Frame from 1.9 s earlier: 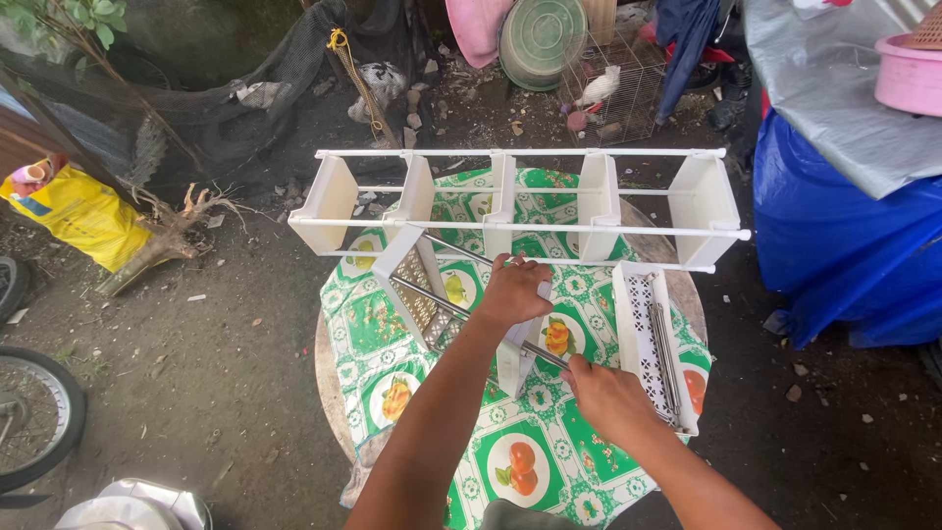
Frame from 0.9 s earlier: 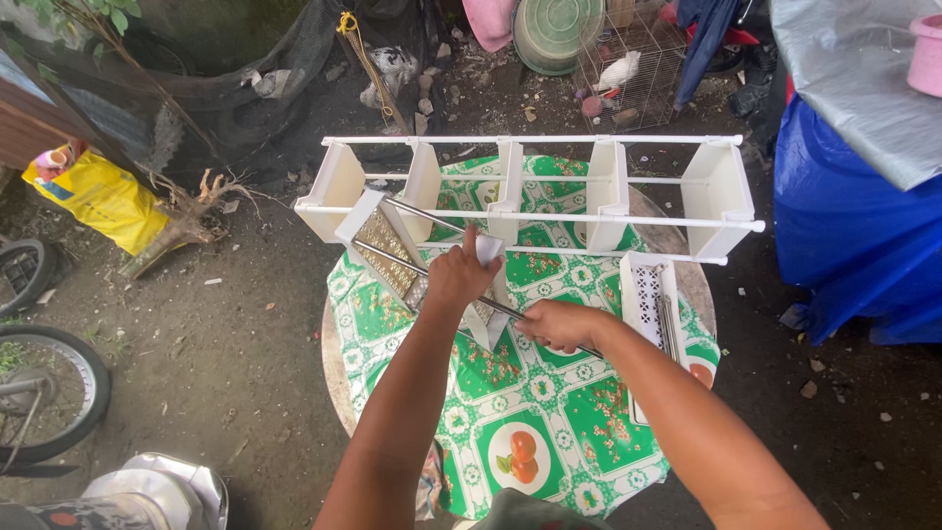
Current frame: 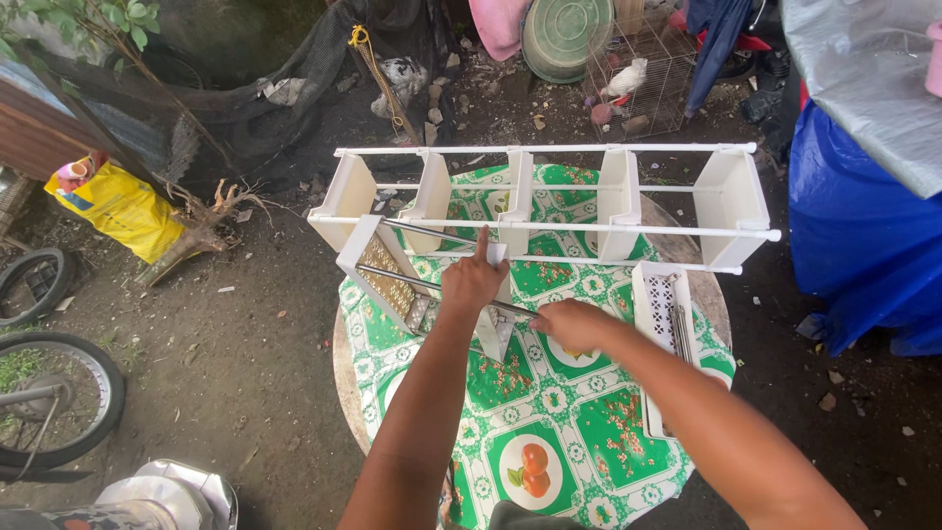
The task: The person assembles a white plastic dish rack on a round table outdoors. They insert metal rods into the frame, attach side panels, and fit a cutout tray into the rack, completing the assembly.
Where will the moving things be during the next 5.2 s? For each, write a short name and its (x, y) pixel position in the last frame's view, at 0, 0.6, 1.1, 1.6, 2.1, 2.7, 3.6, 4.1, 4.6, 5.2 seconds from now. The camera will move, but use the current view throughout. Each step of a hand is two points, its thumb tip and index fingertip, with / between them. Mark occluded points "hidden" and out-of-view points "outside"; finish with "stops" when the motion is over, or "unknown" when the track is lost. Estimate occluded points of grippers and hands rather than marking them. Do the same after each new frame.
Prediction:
small white two-tray rack with metal rods: (430, 286) (425, 285) (422, 284) (422, 284) (424, 287) (425, 288) (435, 266) (425, 265) (448, 286) (462, 283)
shiny metal rod: (556, 321) (559, 327) (557, 323) (558, 320) (558, 328) (536, 360) (521, 336) (518, 327) (590, 297) (610, 295)
left hand: (507, 262)/(481, 224) (506, 261)/(476, 224) (504, 264)/(475, 227) (500, 263)/(473, 227) (489, 278)/(469, 250) (488, 297)/(480, 277) (469, 275)/(468, 257) (462, 273)/(459, 251) (503, 316)/(484, 298) (540, 312)/(538, 242)
right hand: (532, 324)/(549, 328) (524, 320)/(554, 335) (532, 321)/(555, 327) (530, 326)/(552, 326) (525, 319)/(549, 338) (522, 336)/(523, 356) (508, 330)/(512, 340) (509, 334)/(512, 334) (577, 303)/(589, 296) (526, 295)/(547, 292)

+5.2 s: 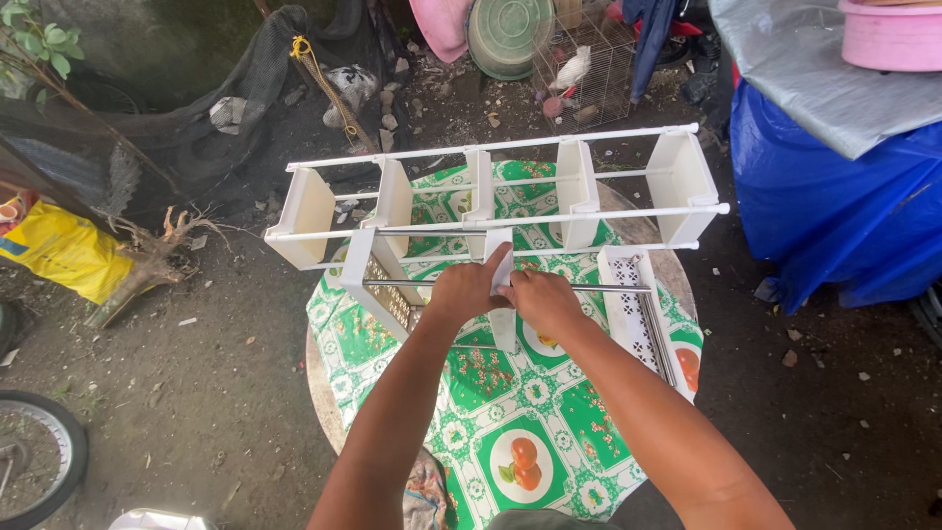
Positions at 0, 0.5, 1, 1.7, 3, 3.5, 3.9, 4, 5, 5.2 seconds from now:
small white two-tray rack with metal rods: (436, 287) (438, 289) (433, 289) (435, 289) (386, 288) (388, 285) (385, 282) (385, 280) (390, 280) (394, 282)
shiny metal rod: (580, 287) (581, 306) (578, 302) (576, 316) (603, 295) (597, 281) (577, 295) (572, 300) (650, 345) (646, 335)
left hand: (514, 309)/(507, 241) (512, 305)/(502, 238) (510, 306)/(500, 241) (508, 309)/(497, 246) (468, 292)/(445, 237) (467, 291)/(445, 236) (463, 277)/(441, 226) (470, 257)/(448, 225) (433, 262)/(417, 243) (447, 275)/(438, 270)
right hand: (500, 294)/(520, 290) (502, 296)/(522, 297) (500, 297)/(521, 298) (498, 303)/(518, 303) (604, 276)/(583, 277) (573, 293)/(565, 283) (570, 296)/(565, 280) (565, 299)/(560, 286) (644, 348)/(655, 336) (635, 356)/(642, 350)

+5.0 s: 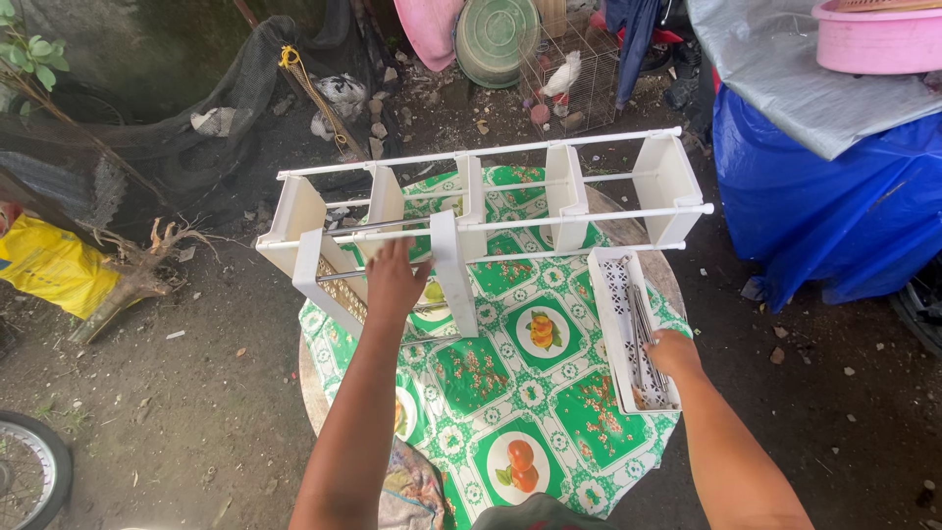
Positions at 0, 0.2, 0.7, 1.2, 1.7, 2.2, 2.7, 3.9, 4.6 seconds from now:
small white two-tray rack with metal rods: (387, 283) (391, 284) (458, 313) (462, 315) (462, 316) (460, 323) (462, 329) (472, 381) (471, 375)
left hand: (429, 263)/(412, 245) (443, 276)/(434, 272) (510, 319)/(503, 309) (516, 321)/(502, 318) (518, 321)/(507, 320) (520, 337)/(519, 328) (459, 330)/(451, 311) (534, 342)/(525, 337) (533, 343)/(531, 333)
right hand: (638, 341)/(649, 330) (630, 350)/(637, 344) (520, 326)/(511, 288) (521, 314)/(516, 295) (526, 317)/(519, 302) (526, 326)/(522, 309) (525, 336)/(534, 282) (528, 358)/(526, 324) (526, 354)/(527, 327)

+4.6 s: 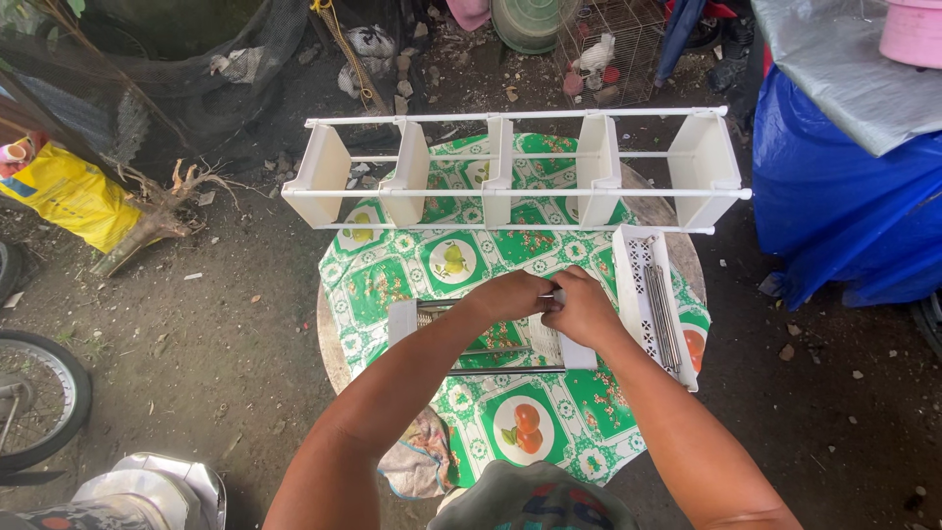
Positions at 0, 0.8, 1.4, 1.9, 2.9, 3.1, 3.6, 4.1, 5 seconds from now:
small white two-tray rack with metal rods: (492, 333) (491, 333) (487, 321) (488, 308) (471, 312) (498, 351) (489, 328) (499, 314) (490, 314)
left hand: (557, 307)/(555, 298) (557, 307)/(548, 301) (561, 298)/(541, 300) (558, 273)/(542, 256) (469, 239)/(467, 208) (515, 337)/(518, 308) (528, 297)/(527, 284) (548, 270)/(540, 262) (553, 284)/(541, 264)
right hand: (549, 317)/(553, 290) (554, 311)/(557, 292) (549, 302)/(552, 282) (551, 289)/(561, 256) (554, 360)/(549, 369) (559, 342)/(550, 348) (585, 275)/(569, 286) (556, 257)/(561, 240) (546, 258)/(552, 256)

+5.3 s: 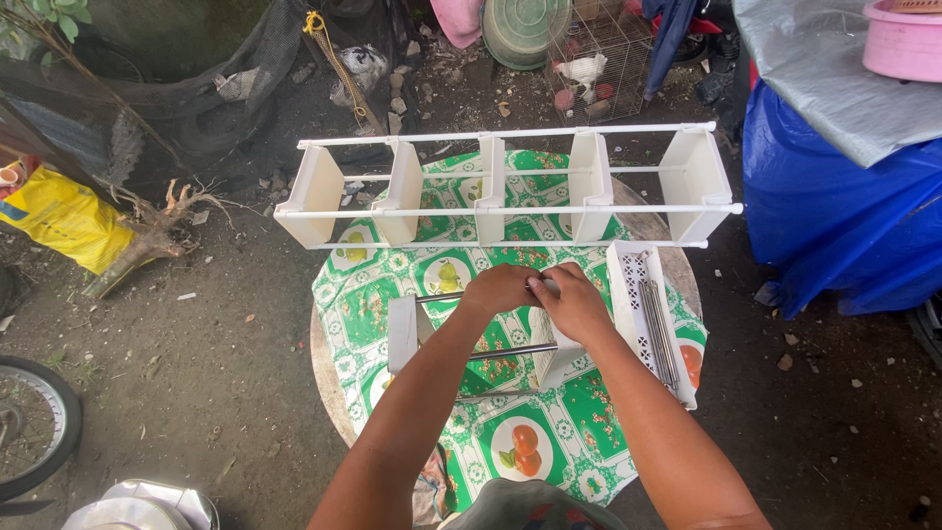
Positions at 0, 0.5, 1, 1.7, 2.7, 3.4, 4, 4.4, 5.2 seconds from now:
small white two-tray rack with metal rods: (486, 336) (488, 334) (487, 339) (484, 339) (482, 327) (483, 321) (486, 331) (493, 341) (506, 345)
left hand: (547, 306)/(540, 287) (545, 294)/(537, 294) (545, 298)/(541, 293) (546, 298)/(540, 293) (545, 324)/(535, 311) (549, 317)/(534, 304) (500, 344)/(485, 325) (493, 367)/(477, 357) (505, 366)/(497, 349)
right hand: (536, 282)/(544, 279) (540, 279)/(546, 277) (538, 284)/(545, 280) (535, 284)/(544, 281) (550, 334)/(560, 281) (545, 327)/(562, 271) (553, 346)/(560, 297) (500, 372)/(514, 356) (521, 380)/(526, 370)

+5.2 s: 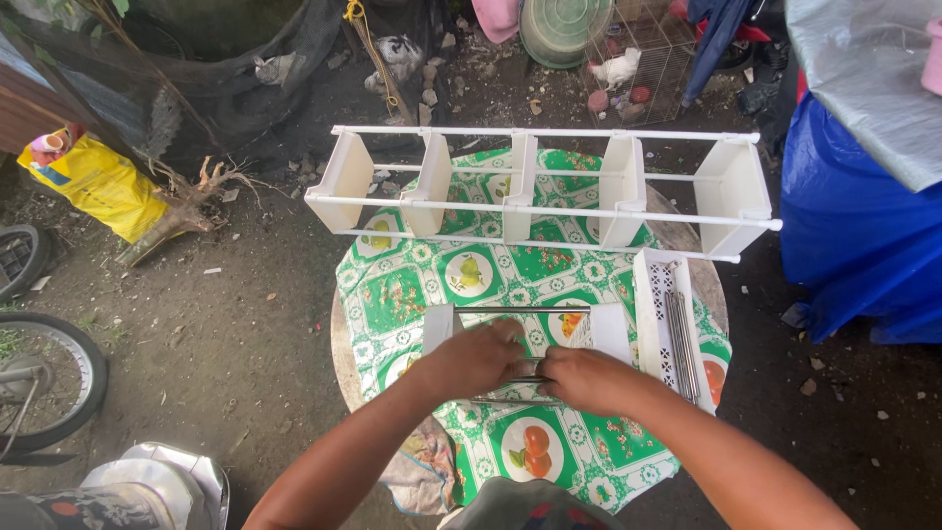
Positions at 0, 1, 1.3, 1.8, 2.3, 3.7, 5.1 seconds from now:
small white two-tray rack with metal rods: (525, 350) (507, 317) (496, 316) (526, 328) (588, 345) (480, 367) (484, 330)
left hand: (524, 371)/(516, 354) (497, 316)/(482, 309) (522, 305)/(517, 287) (585, 306)/(582, 304) (572, 264)/(572, 276) (529, 311)/(533, 299) (553, 300)/(544, 285)
right hand: (539, 387)/(544, 377) (565, 318)/(568, 297) (549, 300)/(550, 279) (589, 299)/(617, 263) (575, 256)/(576, 231) (529, 321)/(549, 289) (548, 304)/(556, 268)

